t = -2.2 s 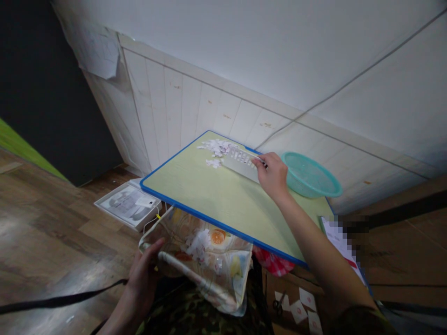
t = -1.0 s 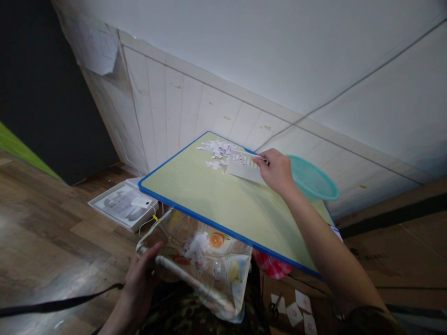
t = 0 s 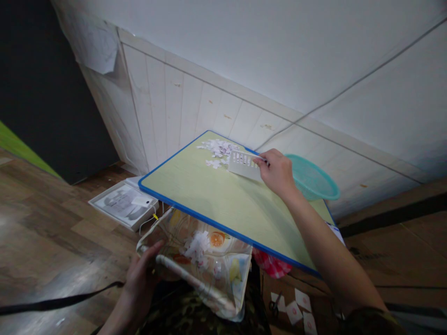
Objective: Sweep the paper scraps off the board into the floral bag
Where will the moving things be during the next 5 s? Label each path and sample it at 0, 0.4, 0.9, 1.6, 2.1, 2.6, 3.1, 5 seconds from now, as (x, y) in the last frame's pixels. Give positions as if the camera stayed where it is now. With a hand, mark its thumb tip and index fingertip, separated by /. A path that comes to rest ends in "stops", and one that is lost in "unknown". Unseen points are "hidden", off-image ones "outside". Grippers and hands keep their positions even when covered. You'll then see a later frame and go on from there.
white slotted plastic scraper: (246, 166) (247, 171) (253, 172) (250, 175) (233, 160) (231, 161) (234, 173) (242, 207)
right hand: (256, 159)/(256, 162) (257, 163)/(258, 166) (263, 162)/(264, 165) (261, 168)/(263, 171) (243, 153)/(243, 156) (241, 152)/(242, 155) (242, 159)/(244, 163) (260, 200)/(261, 205)

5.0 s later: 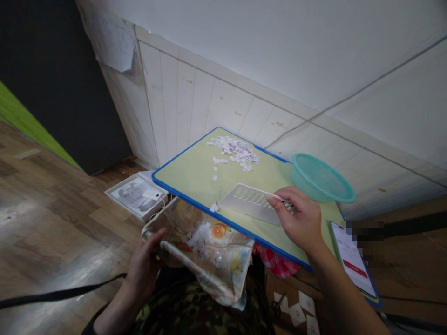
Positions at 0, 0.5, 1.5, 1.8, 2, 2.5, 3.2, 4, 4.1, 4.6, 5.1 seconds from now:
white slotted plastic scraper: (251, 203) (251, 184) (241, 163) (229, 155) (234, 153) (241, 165) (238, 162) (252, 198) (252, 201) (244, 185) (247, 185)
right hand: (270, 197)/(271, 202) (268, 182)/(269, 187) (253, 155)/(254, 159) (239, 148)/(238, 151) (245, 144)/(244, 148) (250, 154)/(251, 157) (248, 153)/(250, 156) (265, 186)/(268, 191) (265, 189)/(267, 194) (256, 175)/(257, 179) (258, 174)/(260, 179)

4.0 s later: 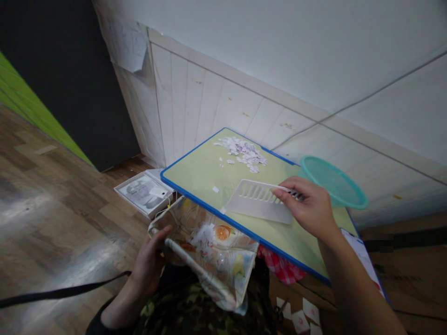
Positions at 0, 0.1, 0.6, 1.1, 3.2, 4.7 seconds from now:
white slotted plastic scraper: (259, 201) (259, 204) (251, 188) (255, 188) (261, 228) (261, 228)
right hand: (274, 190)/(276, 194) (274, 193)/(276, 197) (264, 178)/(266, 182) (267, 177)/(269, 182) (234, 194)/(232, 193) (257, 172)/(257, 171)

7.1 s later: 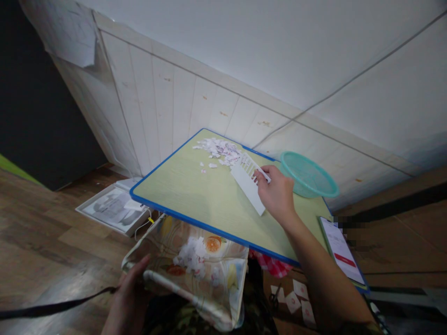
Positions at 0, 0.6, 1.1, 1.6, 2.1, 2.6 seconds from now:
white slotted plastic scraper: (251, 181) (238, 169) (239, 169) (234, 172) (229, 170) (228, 167)
right hand: (258, 172)/(256, 173) (244, 163)/(242, 162) (246, 161)/(244, 160) (243, 166)/(241, 165) (237, 167)/(235, 166) (234, 162)/(231, 161)

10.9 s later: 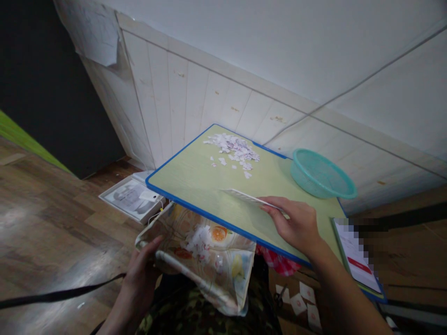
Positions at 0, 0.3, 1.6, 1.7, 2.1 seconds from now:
white slotted plastic scraper: (250, 200) (253, 208) (243, 212) (248, 195) (242, 199)
right hand: (265, 205)/(257, 203) (273, 216)/(264, 215) (267, 214)/(260, 215) (266, 200)/(261, 199) (258, 205)/(252, 203)

